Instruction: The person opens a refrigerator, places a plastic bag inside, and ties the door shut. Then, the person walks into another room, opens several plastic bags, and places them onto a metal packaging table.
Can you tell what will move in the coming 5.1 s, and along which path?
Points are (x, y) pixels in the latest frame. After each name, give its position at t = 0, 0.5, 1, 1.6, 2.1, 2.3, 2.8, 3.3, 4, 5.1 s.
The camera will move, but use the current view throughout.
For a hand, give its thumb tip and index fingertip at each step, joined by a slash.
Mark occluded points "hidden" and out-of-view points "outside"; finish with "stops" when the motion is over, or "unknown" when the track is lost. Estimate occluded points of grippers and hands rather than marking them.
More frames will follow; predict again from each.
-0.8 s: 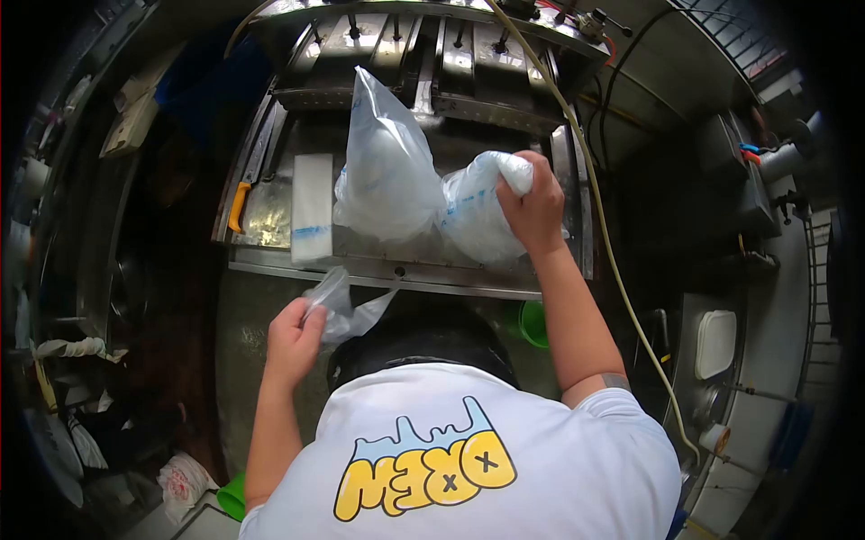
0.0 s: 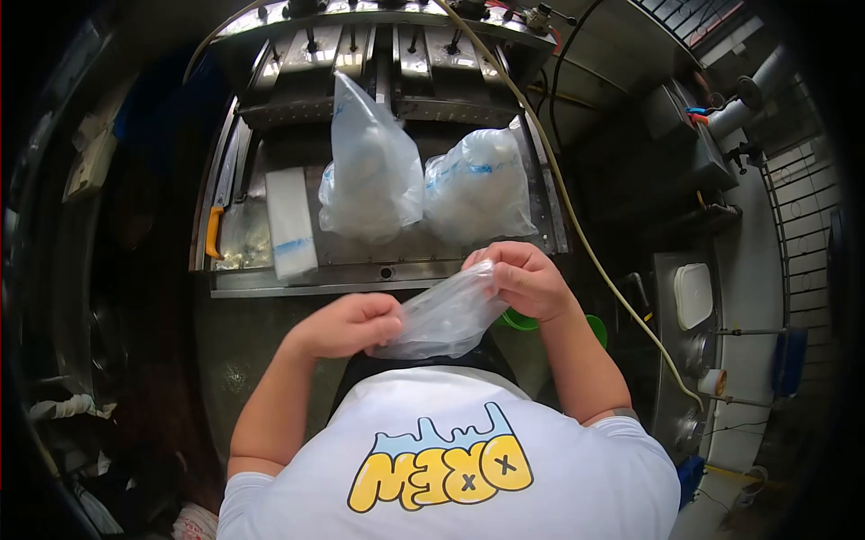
clear plastic bag: (443, 315) (571, 220) (665, 211) (564, 182) (538, 162) (531, 179) (516, 196) (490, 192) (480, 165) (480, 165)
left hand: (394, 312)/(392, 325) (466, 205)/(476, 220) (559, 216)/(562, 215) (469, 115)/(462, 129) (447, 157)/(442, 159) (485, 190)/(448, 157) (465, 233)/(423, 195) (472, 223)/(429, 188) (289, 239)/(282, 237) (324, 295)/(317, 286)
right hand: (485, 281)/(477, 285) (558, 230)/(538, 207) (592, 221)/(573, 205) (537, 151)/(529, 156) (549, 162)/(545, 142) (501, 193)/(497, 170) (519, 179)/(499, 175) (486, 203)/(488, 181) (497, 245)/(491, 249) (345, 267)/(340, 276)

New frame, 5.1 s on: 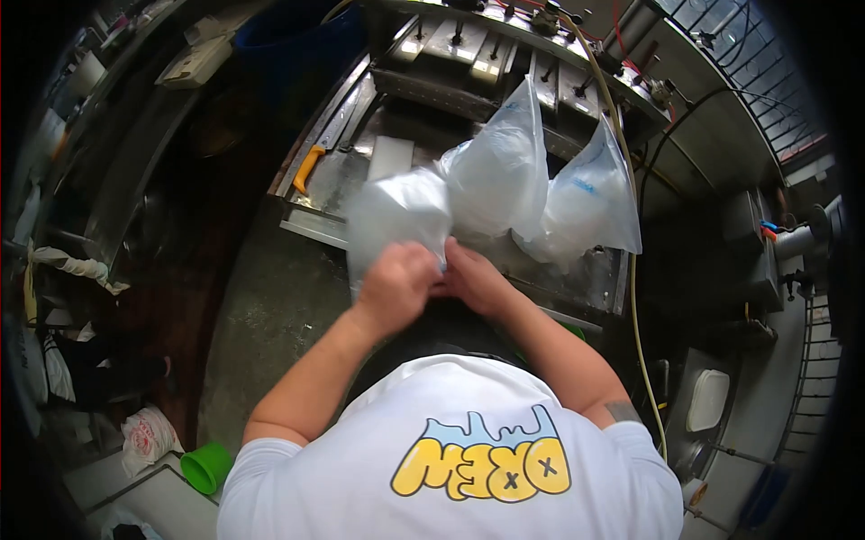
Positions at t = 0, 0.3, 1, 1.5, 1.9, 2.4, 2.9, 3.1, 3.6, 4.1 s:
filled plastic bag with pointed top: (497, 173) (497, 173) (497, 173) (497, 173) (497, 173) (497, 173) (497, 173) (497, 173) (483, 156) (490, 170)
clear plastic bag: (399, 223) (427, 247) (404, 283) (482, 324) (540, 374) (536, 380) (551, 182) (506, 161) (516, 140) (499, 161)
left hand: (422, 261)/(419, 250) (387, 296)/(384, 292) (365, 269)/(361, 279) (414, 281)/(401, 292) (524, 393)/(511, 392) (501, 359)/(497, 371) (501, 78)/(498, 91) (461, 150)/(455, 158) (452, 145)/(443, 121) (480, 216)/(461, 145)
right hand: (444, 246)/(433, 253) (459, 227)/(445, 226) (451, 301)/(462, 283) (535, 320)/(527, 329) (571, 346)/(572, 353) (601, 333)/(585, 347) (587, 165)/(581, 159) (521, 184)/(520, 186) (531, 195)/(562, 175) (481, 212)/(500, 193)

